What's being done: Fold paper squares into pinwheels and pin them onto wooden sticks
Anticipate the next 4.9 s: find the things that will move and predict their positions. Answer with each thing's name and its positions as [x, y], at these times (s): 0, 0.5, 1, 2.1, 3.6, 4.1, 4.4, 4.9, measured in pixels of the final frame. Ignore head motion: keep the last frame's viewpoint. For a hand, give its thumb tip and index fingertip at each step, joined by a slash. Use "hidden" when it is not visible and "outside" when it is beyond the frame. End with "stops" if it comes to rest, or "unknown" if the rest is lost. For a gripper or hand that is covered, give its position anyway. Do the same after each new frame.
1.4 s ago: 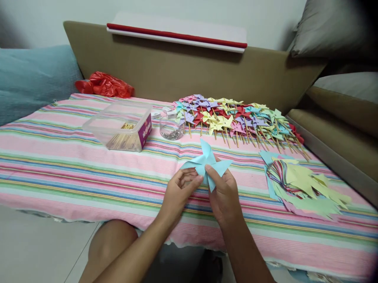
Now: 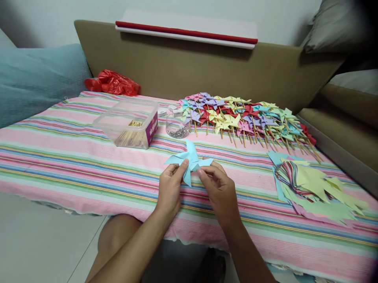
light blue paper pinwheel: [189, 162] [199, 165] [200, 165] [68, 115] [107, 123] [179, 130] [193, 135] [200, 139]
small metal pin: hidden hidden hidden hidden hidden [219, 161] [223, 159] [232, 155]
left hand: [190, 160]/[186, 171] [200, 166]/[193, 179] [201, 168]/[198, 177] [74, 115]/[62, 110] [104, 122]/[102, 119] [180, 129]/[179, 134] [194, 134]/[191, 140] [202, 140]/[196, 149]
right hand: [199, 171]/[197, 172] [204, 169]/[205, 170] [203, 170]/[206, 172] [185, 130]/[189, 130] [201, 135]/[198, 132] [233, 164]/[226, 159] [216, 171]/[216, 161] [238, 159]/[237, 156]

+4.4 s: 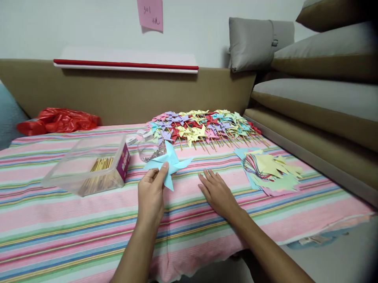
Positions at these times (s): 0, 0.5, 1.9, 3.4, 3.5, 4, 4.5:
light blue paper pinwheel: [169, 164] [177, 166] [198, 174] [204, 178] [205, 179] [201, 182] [201, 182]
left hand: [170, 163]/[168, 168] [178, 167]/[176, 176] [197, 178]/[180, 194] [200, 184]/[203, 179] [199, 185]/[202, 179] [196, 187]/[201, 182] [196, 188]/[201, 183]
right hand: [201, 186]/[198, 175] [213, 173]/[212, 169] [202, 181]/[201, 181] [205, 182]/[201, 176] [205, 181]/[202, 176] [204, 183]/[203, 178] [204, 181]/[205, 180]

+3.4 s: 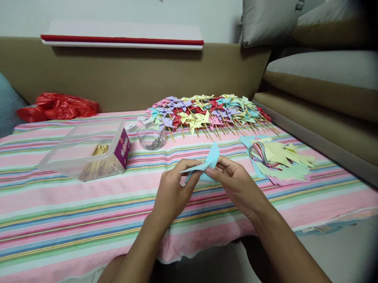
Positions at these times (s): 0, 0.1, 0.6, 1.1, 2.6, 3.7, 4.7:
light blue paper pinwheel: [206, 165] [206, 166] [202, 168] [202, 169] [197, 174] [182, 142] [202, 147]
left hand: [201, 171]/[204, 165] [200, 172]/[203, 166] [196, 174]/[202, 169] [196, 175]/[202, 170] [192, 174]/[198, 168] [180, 151]/[178, 145] [111, 124]/[106, 118]
right hand: [206, 169]/[202, 163] [206, 168]/[203, 163] [205, 169]/[204, 165] [204, 168]/[206, 167] [206, 172]/[208, 169] [182, 148]/[179, 140] [202, 145]/[201, 140]

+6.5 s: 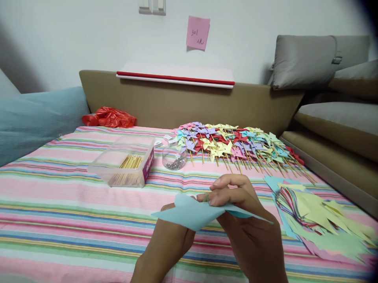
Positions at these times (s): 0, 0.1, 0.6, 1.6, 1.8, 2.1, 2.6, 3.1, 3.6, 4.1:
light blue paper pinwheel: [202, 213] [202, 214] [205, 218] [207, 194] [208, 193] [209, 191] [208, 188] [208, 190] [206, 181] [187, 142]
small metal pin: hidden hidden hidden hidden hidden hidden hidden hidden [206, 180] [188, 141]
wooden stick: hidden hidden hidden hidden hidden hidden hidden [195, 202] [199, 201] [201, 176]
left hand: [193, 214]/[209, 207] [192, 215]/[210, 208] [185, 211]/[202, 209] [195, 204]/[198, 206] [196, 203]/[196, 213] [196, 204]/[200, 209] [197, 206]/[200, 213] [195, 209]/[199, 211] [200, 207]/[199, 218] unknown
right hand: [213, 205]/[210, 206] [213, 206]/[210, 206] [216, 208]/[214, 209] [214, 190]/[209, 190] [214, 191]/[207, 190] [215, 188]/[208, 184] [213, 186]/[207, 180] [214, 187]/[208, 181] [212, 181]/[209, 174] [211, 182]/[201, 191]

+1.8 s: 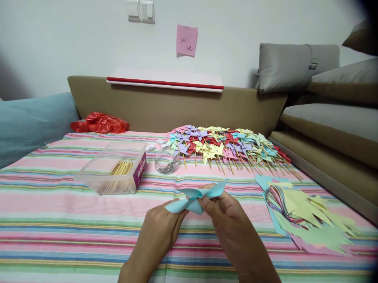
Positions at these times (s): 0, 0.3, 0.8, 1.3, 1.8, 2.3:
light blue paper pinwheel: [197, 197] [198, 195] [198, 192] [197, 194] [196, 185] [176, 147]
small metal pin: hidden hidden hidden hidden [196, 184] [177, 146]
wooden stick: hidden hidden hidden [186, 207] [191, 205] [191, 181]
right hand: [201, 195]/[195, 194] [202, 192]/[196, 188] [200, 190]/[196, 185] [202, 191]/[196, 185] [200, 185]/[198, 178] [200, 185]/[192, 195]

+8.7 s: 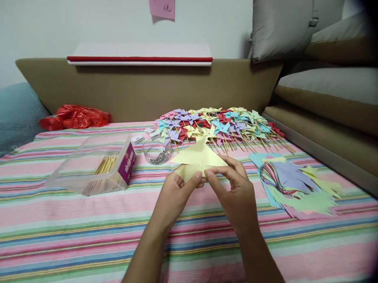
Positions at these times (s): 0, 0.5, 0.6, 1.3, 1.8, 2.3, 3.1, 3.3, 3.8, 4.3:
yellow paper square: [199, 160] [198, 162] [198, 162] [213, 170] [212, 165] [203, 164] [200, 160] [202, 163] [204, 163] [205, 166]
left hand: [206, 172]/[206, 168] [204, 172]/[205, 174] [203, 173]/[205, 178] [205, 183]/[199, 164] [206, 169]/[202, 171] [198, 165]/[195, 169] [198, 165]/[191, 172] [202, 166]/[194, 173] [206, 168]/[198, 174] [206, 172]/[201, 171]
right hand: [208, 173]/[207, 171] [205, 173]/[209, 172] [208, 171]/[221, 162] [214, 173]/[208, 170] [211, 168]/[208, 157] [216, 165]/[216, 157] [207, 172]/[204, 175] [208, 171]/[209, 174] [207, 170]/[211, 175] [206, 170]/[213, 174]

